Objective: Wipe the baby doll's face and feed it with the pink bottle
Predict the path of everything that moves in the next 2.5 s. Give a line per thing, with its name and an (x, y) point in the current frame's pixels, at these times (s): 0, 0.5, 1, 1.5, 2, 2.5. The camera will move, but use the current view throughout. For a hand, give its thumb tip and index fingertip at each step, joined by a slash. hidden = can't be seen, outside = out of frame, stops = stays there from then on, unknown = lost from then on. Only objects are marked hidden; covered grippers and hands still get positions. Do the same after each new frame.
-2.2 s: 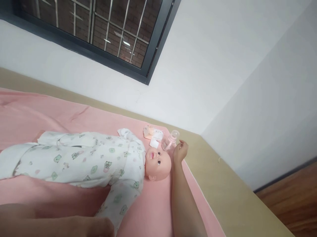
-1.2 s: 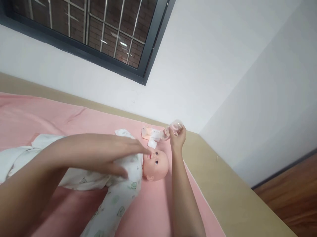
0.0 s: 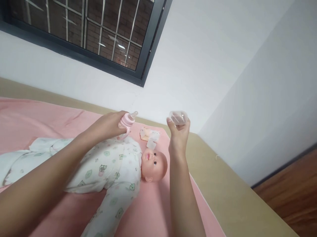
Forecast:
pink baby bottle: (126, 122) (105, 123) (100, 126) (99, 126) (101, 128) (101, 128)
clear bottle cap: (178, 118) (167, 143) (165, 145) (165, 145) hidden hidden
left hand: (124, 129)/(129, 119) (104, 124)/(105, 121) (97, 132)/(99, 124) (98, 132)/(97, 119) (115, 116)/(110, 97) (164, 149)/(155, 149)
right hand: (169, 119)/(180, 113) (165, 144)/(173, 138) (163, 149)/(169, 142) (163, 149)/(170, 142) (166, 144)/(171, 141) (166, 142)/(164, 138)

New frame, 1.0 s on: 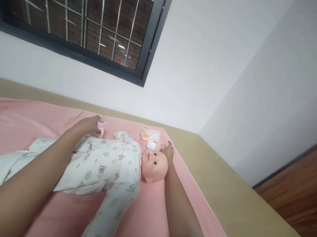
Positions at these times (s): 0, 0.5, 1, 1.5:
left hand: (97, 132)/(99, 124) (98, 132)/(97, 120) (115, 117)/(110, 97) (164, 149)/(155, 149)
right hand: (163, 149)/(169, 143) (164, 149)/(170, 142) (166, 144)/(171, 141) (166, 142)/(164, 139)

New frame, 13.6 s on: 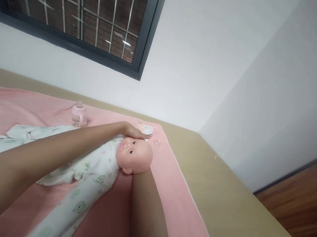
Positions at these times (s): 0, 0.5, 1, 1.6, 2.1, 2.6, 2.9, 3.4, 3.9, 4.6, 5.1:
folded white wipe: hidden hidden hidden (142, 140) (143, 138) (144, 137) (143, 126) (123, 124) (122, 141) (124, 144) (124, 141)

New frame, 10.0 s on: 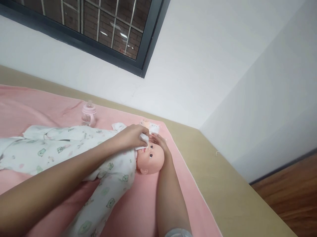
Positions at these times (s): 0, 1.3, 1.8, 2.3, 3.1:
pink baby bottle: (89, 115) (89, 115) (89, 115) (85, 112) (92, 104)
clear bottle cap: hidden hidden hidden (164, 139) (169, 135)
folded white wipe: (143, 141) (148, 137) stops
left hand: (145, 144)/(146, 143) (113, 97)/(110, 95) (82, 111)/(82, 97) (89, 117)/(90, 110) (100, 109)/(99, 103)
right hand: (154, 134)/(152, 134) (153, 136)/(153, 141) (168, 132)/(164, 134) (161, 143)/(168, 135) (165, 135)/(173, 131)

